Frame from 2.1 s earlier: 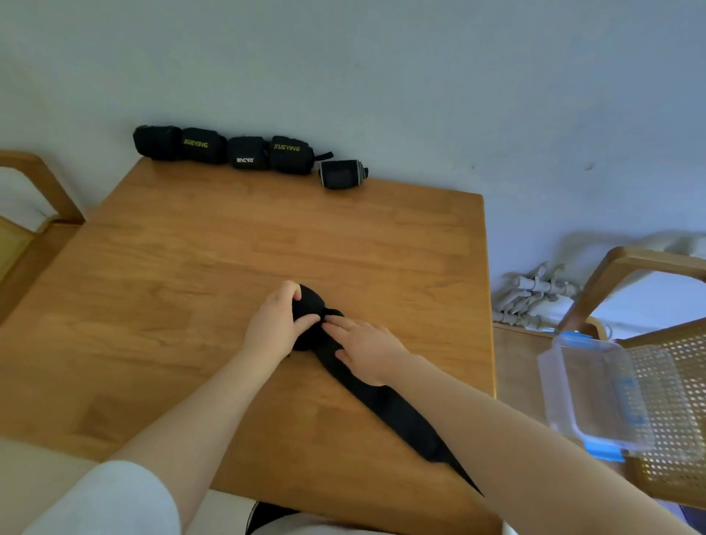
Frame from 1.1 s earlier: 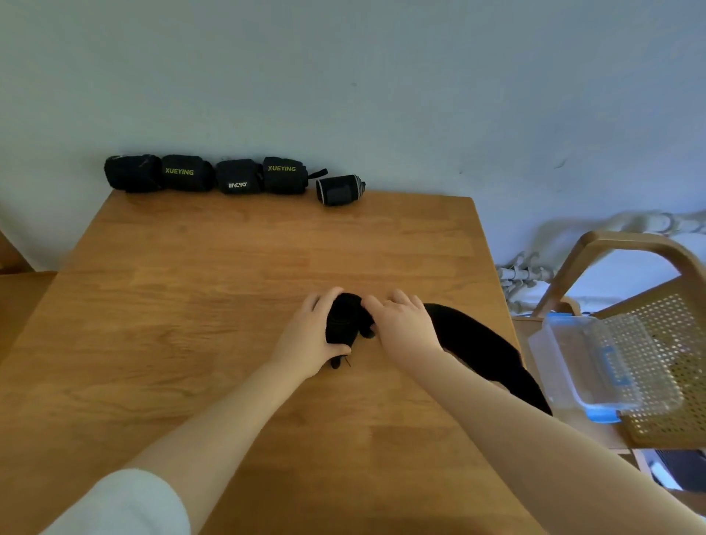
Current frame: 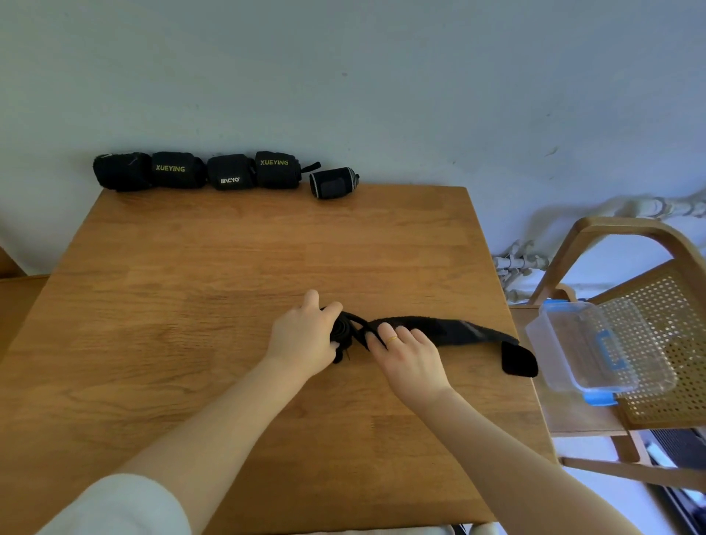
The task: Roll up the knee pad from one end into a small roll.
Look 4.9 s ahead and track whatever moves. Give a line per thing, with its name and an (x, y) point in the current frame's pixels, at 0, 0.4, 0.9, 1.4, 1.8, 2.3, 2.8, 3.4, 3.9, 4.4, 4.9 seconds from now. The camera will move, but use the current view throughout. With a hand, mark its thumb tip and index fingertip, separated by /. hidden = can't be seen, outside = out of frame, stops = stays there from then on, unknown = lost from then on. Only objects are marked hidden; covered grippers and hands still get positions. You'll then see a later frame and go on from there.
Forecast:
black knee pad with long strap: (353, 331) (364, 339) (362, 339) (359, 338) (359, 329) (361, 330) (351, 338) (345, 333) (340, 323) (340, 333) (349, 341)
left hand: (338, 333)/(337, 296) (337, 340)/(338, 297) (333, 366)/(333, 323) (338, 348)/(336, 303) (339, 341)/(338, 296) (335, 340)/(340, 295) (326, 359)/(335, 318) (335, 334)/(329, 295) (338, 329)/(329, 293) (346, 327)/(328, 316) (356, 347)/(351, 325)
right hand: (396, 368)/(378, 339) (404, 338)/(409, 337) (381, 334)/(397, 331) (379, 335)/(393, 344) (384, 313)/(388, 316) (388, 317)/(381, 319) (384, 318)/(371, 329) (360, 333)/(377, 275) (364, 330)/(350, 294) (328, 368)/(338, 312) (363, 356)/(330, 332)

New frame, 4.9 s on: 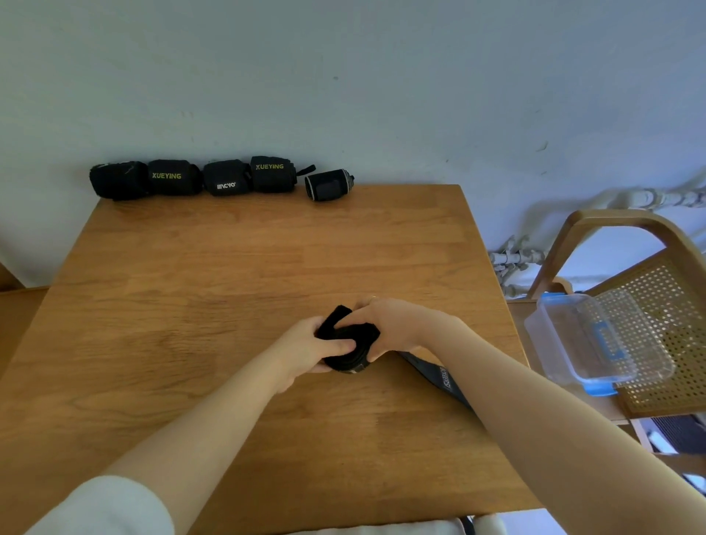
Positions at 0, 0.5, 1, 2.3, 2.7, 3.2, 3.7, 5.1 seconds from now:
black knee pad with long strap: (350, 340) (351, 344) (354, 340) (374, 355) (374, 360) (378, 363) (367, 331) (340, 252)
left hand: (356, 346)/(351, 325) (358, 337)/(356, 322) (366, 352)/(363, 310) (377, 376)/(379, 299) (377, 365)/(398, 326) (381, 350)/(390, 322) (371, 323)/(348, 305) (332, 251)/(330, 236)
right hand: (364, 354)/(330, 332) (363, 350)/(331, 323) (363, 339)/(372, 320) (388, 368)/(374, 319) (395, 359)/(396, 348) (403, 386)/(404, 395) (380, 372)/(392, 327) (340, 238)/(357, 231)

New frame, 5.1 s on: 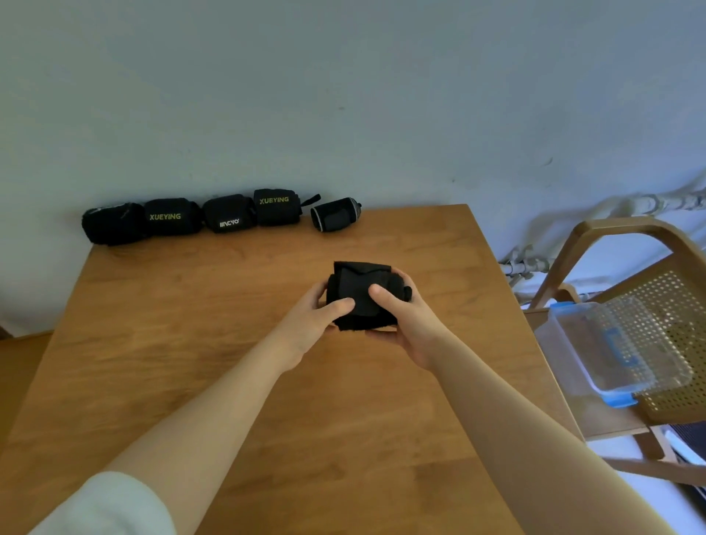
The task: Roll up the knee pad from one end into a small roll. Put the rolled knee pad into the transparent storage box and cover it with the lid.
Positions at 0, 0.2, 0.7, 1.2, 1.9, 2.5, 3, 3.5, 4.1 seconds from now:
black knee pad with long strap: (364, 296) (375, 261) (389, 240) (459, 289) outside outside (625, 362) (614, 372) (661, 378)
small black roll with white trim: (335, 215) (335, 215) (343, 213) (395, 288) outside (675, 342) (605, 376) (610, 382) (629, 386)
left hand: (357, 296)/(350, 277) (346, 249)/(340, 239) (341, 232)/(324, 200) (396, 286)/(393, 274) outside (679, 347)/(648, 331) (607, 403)/(600, 381) (614, 386)/(591, 359) (629, 359)/(609, 345)
right hand: (366, 285)/(378, 270) (376, 254)/(388, 247) (392, 233)/(398, 234) (466, 281)/(465, 278) outside outside (630, 372)/(614, 346) (624, 389)/(602, 363) (635, 351)/(604, 337)

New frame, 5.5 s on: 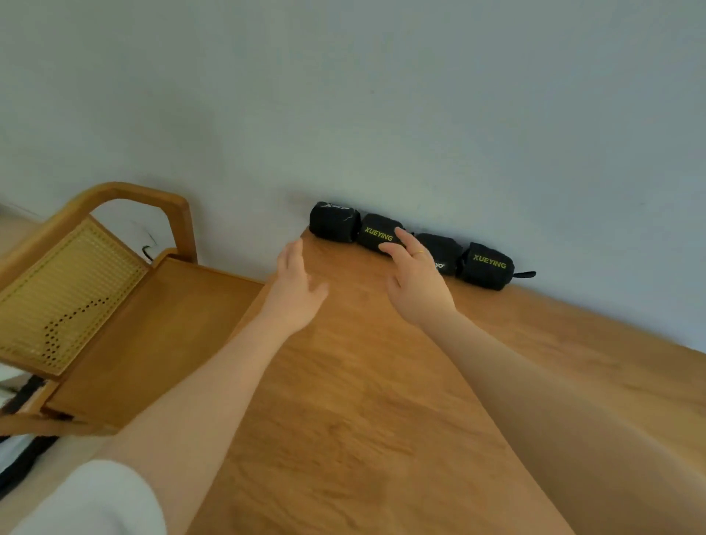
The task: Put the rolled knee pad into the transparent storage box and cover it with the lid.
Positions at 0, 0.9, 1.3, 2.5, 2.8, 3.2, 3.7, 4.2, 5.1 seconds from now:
black XTEP rolled pad: (334, 222) (331, 237) (368, 295) outside outside outside outside outside hidden
black XUEYING rolled pad: (379, 233) (364, 251) (414, 329) outside outside outside outside outside hidden
left hand: (327, 281)/(300, 235) (337, 241)/(321, 225) (377, 308)/(356, 259) outside outside outside outside outside outside
right hand: (392, 270)/(382, 241) (361, 264)/(369, 234) (386, 336)/(415, 312) outside outside outside outside outside outside

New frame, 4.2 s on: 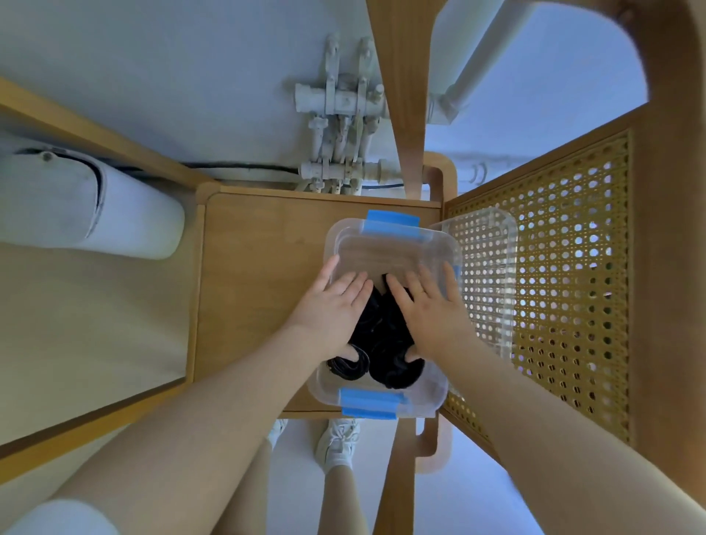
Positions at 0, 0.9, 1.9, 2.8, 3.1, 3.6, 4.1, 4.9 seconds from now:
black XTEP rolled pad: (364, 322) hidden hidden hidden hidden hidden (350, 315) (350, 315)

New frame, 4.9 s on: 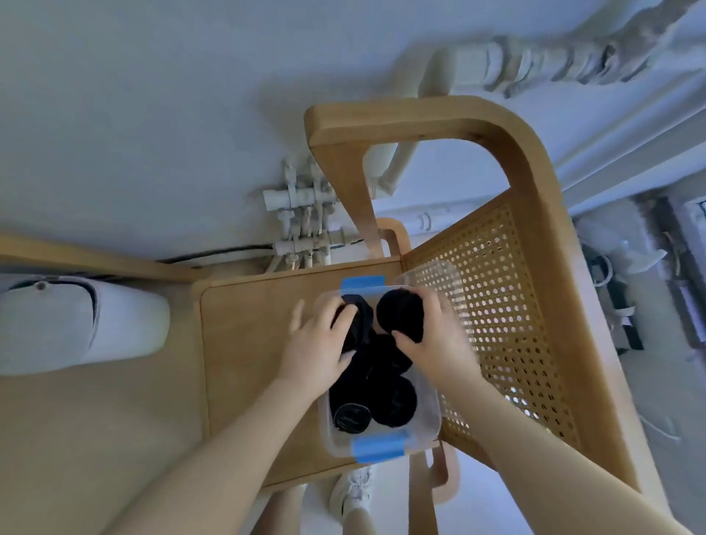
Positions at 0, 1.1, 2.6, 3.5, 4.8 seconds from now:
black XUEYING rolled pad with loop: (400, 313) (377, 319) stops
clear lid with blue handle: (447, 303) (447, 303) (441, 324) (380, 366) (357, 373)
clear storage box with blue latches: (377, 370) (377, 370) (375, 373) (368, 376) (356, 380)
left hand: (350, 353)/(348, 306) (337, 350)/(343, 309) (338, 375)/(314, 345) (311, 388)/(311, 368) (342, 387)/(340, 308)
right hand: (394, 327)/(410, 285) (371, 379)/(358, 358) (432, 341)/(451, 299) (326, 387)/(346, 371) (376, 316)/(393, 265)

